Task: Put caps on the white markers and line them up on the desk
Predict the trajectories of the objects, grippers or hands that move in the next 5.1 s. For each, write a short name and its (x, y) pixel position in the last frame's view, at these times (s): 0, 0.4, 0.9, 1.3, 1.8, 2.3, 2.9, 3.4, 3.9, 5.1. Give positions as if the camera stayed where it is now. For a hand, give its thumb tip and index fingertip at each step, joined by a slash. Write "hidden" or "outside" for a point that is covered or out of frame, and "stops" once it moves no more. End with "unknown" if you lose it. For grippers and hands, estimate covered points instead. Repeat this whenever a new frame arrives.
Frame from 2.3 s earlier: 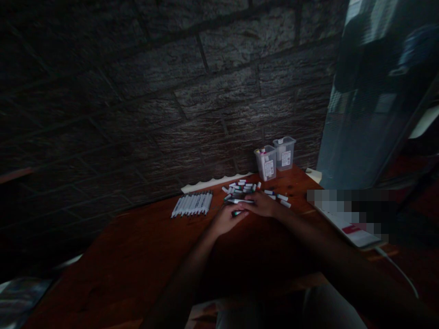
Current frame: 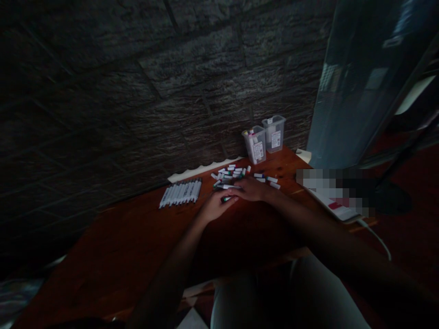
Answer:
right hand: (229, 191)/(234, 195) (229, 190)/(235, 194) (230, 191)/(236, 195) (230, 190)/(235, 195) (230, 191)/(236, 194) (231, 193)/(235, 194) (233, 196)/(233, 195) (231, 196)/(236, 195) (232, 195)/(236, 194) (236, 198)/(235, 198)

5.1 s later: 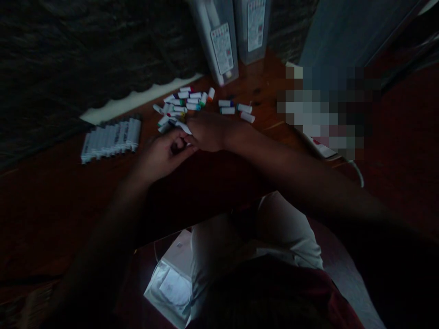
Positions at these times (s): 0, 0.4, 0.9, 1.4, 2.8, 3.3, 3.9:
white marker: (183, 127) (184, 122) (180, 104) (181, 120) (208, 99) (200, 99) (181, 110)
white marker cap with green end: (187, 143) (183, 143) (168, 134) (160, 130) (171, 159) (158, 147) (159, 138)
left hand: (196, 150)/(190, 142) (188, 149)/(186, 144) (176, 138)/(175, 136) (169, 130)/(170, 128) (141, 125)/(154, 129) (174, 147)/(169, 151) (175, 134)/(178, 135)
right hand: (189, 141)/(187, 142) (181, 134)/(194, 136) (175, 116)/(182, 121) (174, 123)/(180, 126) (174, 95)/(188, 105) (174, 99)/(181, 99) (162, 87)/(187, 113)

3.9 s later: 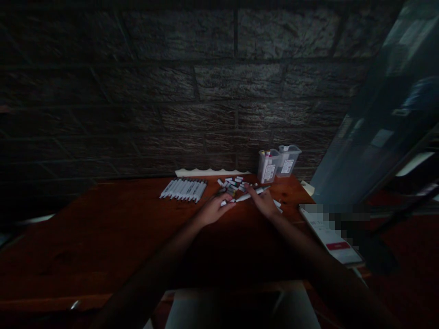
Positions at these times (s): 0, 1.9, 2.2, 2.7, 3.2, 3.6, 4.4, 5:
white marker: (248, 196) (243, 192) (243, 192) (249, 192) (241, 191) (238, 196) (238, 197) (235, 202)
white marker cap with green end: (224, 203) (225, 200) (228, 201) (243, 204) hidden hidden hidden hidden
left hand: (235, 204)/(234, 205) (235, 199)/(235, 195) (236, 205)/(237, 195) (224, 201)/(230, 197) (225, 199)/(224, 201) (221, 189)/(222, 183) (221, 192)/(225, 188) (209, 176)/(219, 180)
right hand: (247, 185)/(249, 197) (243, 187)/(246, 199) (245, 186)/(247, 196) (245, 190)/(246, 194) (237, 203)/(236, 201) (243, 203)/(235, 195) (244, 205)/(239, 204) (234, 206)/(232, 207)

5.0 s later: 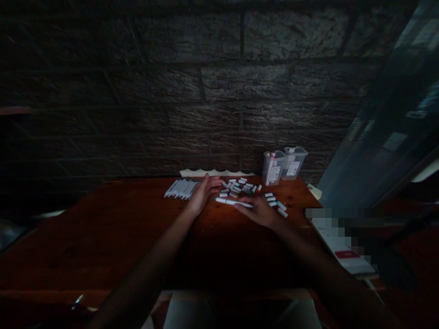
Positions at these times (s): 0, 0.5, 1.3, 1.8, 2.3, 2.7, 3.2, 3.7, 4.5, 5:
white marker: (237, 203) (231, 212) (240, 206) (240, 207) (240, 206) (235, 209) (232, 215) (240, 202) stops
white marker cap: (221, 200) (216, 209) (228, 203) (229, 205) (227, 201) (218, 207) (218, 213) (225, 198) (224, 204) (226, 202)
left hand: (212, 176)/(222, 180) (218, 181)/(234, 193) (228, 191)/(222, 209) (230, 194)/(226, 204) (227, 191)/(234, 191) (210, 177)/(225, 183) (215, 180)/(235, 191) (217, 186)/(220, 184) (220, 196)/(228, 193) (224, 189)/(227, 193)
right hand: (236, 207)/(234, 208) (228, 215)/(225, 214) (235, 209)/(232, 206) (236, 209)/(237, 213) (235, 209)/(239, 217) (233, 215)/(232, 216) (228, 217)/(229, 220) (236, 208)/(239, 213) stops

